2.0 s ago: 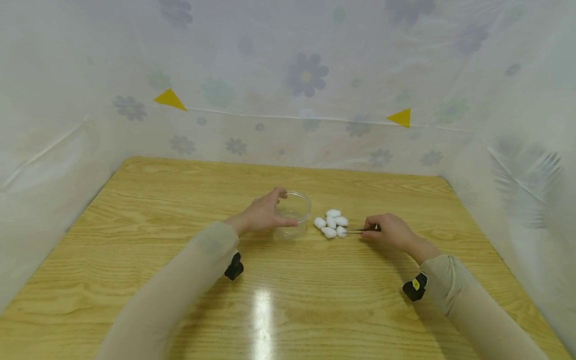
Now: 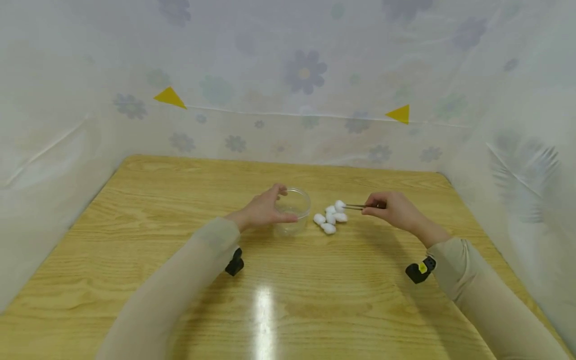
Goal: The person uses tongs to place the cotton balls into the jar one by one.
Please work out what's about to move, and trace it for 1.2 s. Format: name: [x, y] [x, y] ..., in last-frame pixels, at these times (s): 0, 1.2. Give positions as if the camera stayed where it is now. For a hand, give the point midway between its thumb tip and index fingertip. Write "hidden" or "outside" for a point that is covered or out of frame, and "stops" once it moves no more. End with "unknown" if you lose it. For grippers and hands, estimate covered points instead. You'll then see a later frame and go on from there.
metal tweezers: [362, 207] [336, 189]
white cotton ball: [339, 206] [315, 188]
right hand: [366, 213] [341, 196]

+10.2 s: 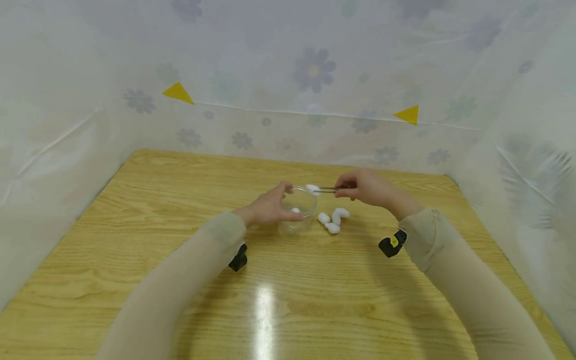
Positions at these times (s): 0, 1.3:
metal tweezers: [333, 189] [320, 194]
white cotton ball: [312, 189] [303, 220]
right hand: [337, 196] [324, 199]

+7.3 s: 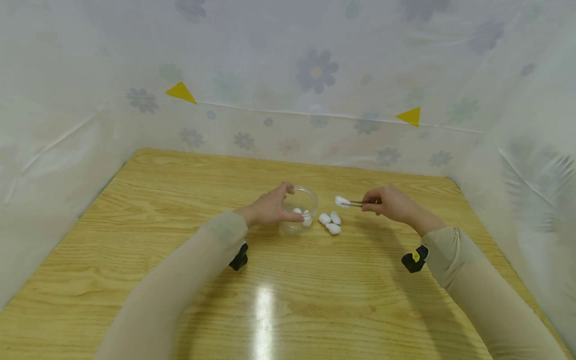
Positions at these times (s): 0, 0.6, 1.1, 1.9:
metal tweezers: [360, 204] [358, 196] [355, 191] [327, 191]
white cotton ball: [342, 202] [339, 193] [337, 189] [307, 191]
right hand: [365, 209] [362, 202] [360, 197] [333, 198]

